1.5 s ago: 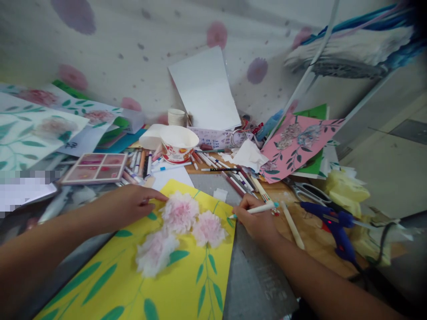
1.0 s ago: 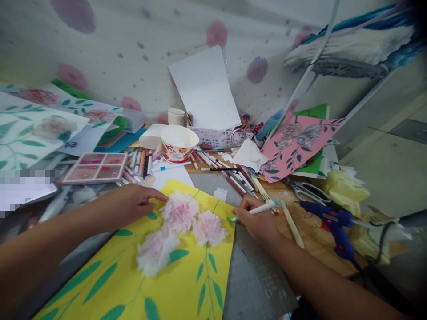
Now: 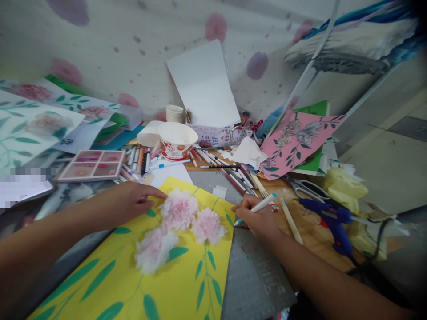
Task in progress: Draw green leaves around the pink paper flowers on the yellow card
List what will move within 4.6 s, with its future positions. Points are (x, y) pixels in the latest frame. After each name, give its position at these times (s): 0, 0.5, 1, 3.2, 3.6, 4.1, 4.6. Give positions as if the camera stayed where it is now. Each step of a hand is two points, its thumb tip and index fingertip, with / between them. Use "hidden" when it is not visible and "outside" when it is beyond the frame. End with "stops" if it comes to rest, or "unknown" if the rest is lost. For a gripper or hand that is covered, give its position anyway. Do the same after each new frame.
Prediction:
yellow card with pink paper flowers: (148, 268) (148, 267) (147, 265) (128, 235) stops
white marker with green ends: (258, 208) (260, 205) (261, 204) (251, 215) (256, 217) (257, 218) (254, 217)
left hand: (152, 198)/(163, 200) (152, 197)/(163, 199) (149, 198)/(162, 199) (196, 291)/(208, 272) (194, 298)/(204, 282) (192, 295)/(208, 266) (202, 317)/(209, 277)
right hand: (237, 209)/(246, 216) (238, 205)/(248, 213) (238, 203)/(246, 212) (232, 210)/(240, 219) (235, 215)/(245, 224) (238, 219)/(246, 226) (235, 214)/(242, 224)

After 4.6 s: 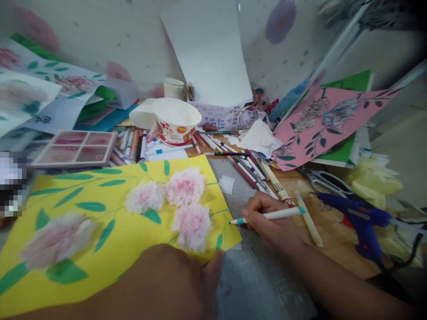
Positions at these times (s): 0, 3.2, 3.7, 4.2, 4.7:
left hand: outside/(213, 277) (192, 293)/(214, 266) (188, 291)/(212, 262) (192, 293)/(212, 264) (190, 294)/(211, 268)

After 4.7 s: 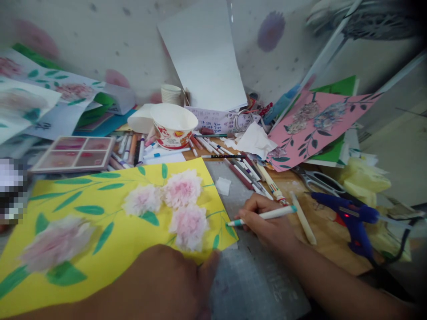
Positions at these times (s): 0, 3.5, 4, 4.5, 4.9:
white marker with green ends: (264, 216) (266, 213) (267, 213) (271, 208) (249, 220)
right hand: (241, 213)/(252, 224) (244, 211)/(255, 221) (243, 212)/(256, 222) (247, 193)/(245, 195) (230, 208)/(224, 201)

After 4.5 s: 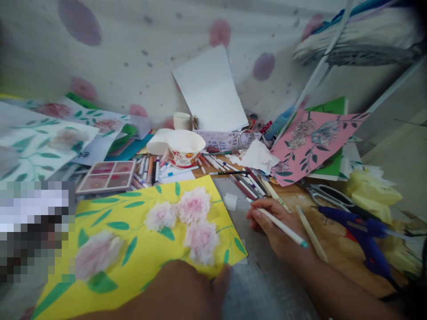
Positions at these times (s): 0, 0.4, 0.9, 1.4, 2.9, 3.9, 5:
yellow card with pink paper flowers: (141, 244) (141, 244) (141, 243) (139, 248) (176, 267) stops
white marker with green ends: (278, 223) (257, 235) (272, 234) (240, 231) (277, 229) stops
left hand: (209, 294)/(226, 275) (203, 319)/(227, 280) outside/(214, 280) outside/(215, 288) (214, 224)/(220, 230) stops
right hand: (254, 209)/(252, 210) (239, 223)/(233, 216) (247, 218)/(247, 218) (228, 228)/(227, 223) (255, 225)/(261, 235) (254, 227)/(262, 238) (255, 223)/(262, 234)

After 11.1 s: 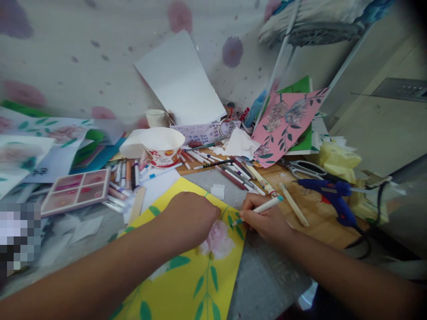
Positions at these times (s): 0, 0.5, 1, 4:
yellow card with pink paper flowers: (169, 268) (169, 268) (166, 265) (201, 251)
white marker with green ends: (260, 210) (258, 206) (269, 202) (300, 274)
left hand: (203, 220)/(210, 224) (203, 219)/(209, 223) (200, 206)/(213, 207) (145, 244)/(141, 265)
right hand: (241, 213)/(251, 220) (240, 207)/(247, 215) (250, 194)/(245, 193) (269, 268)/(264, 270)

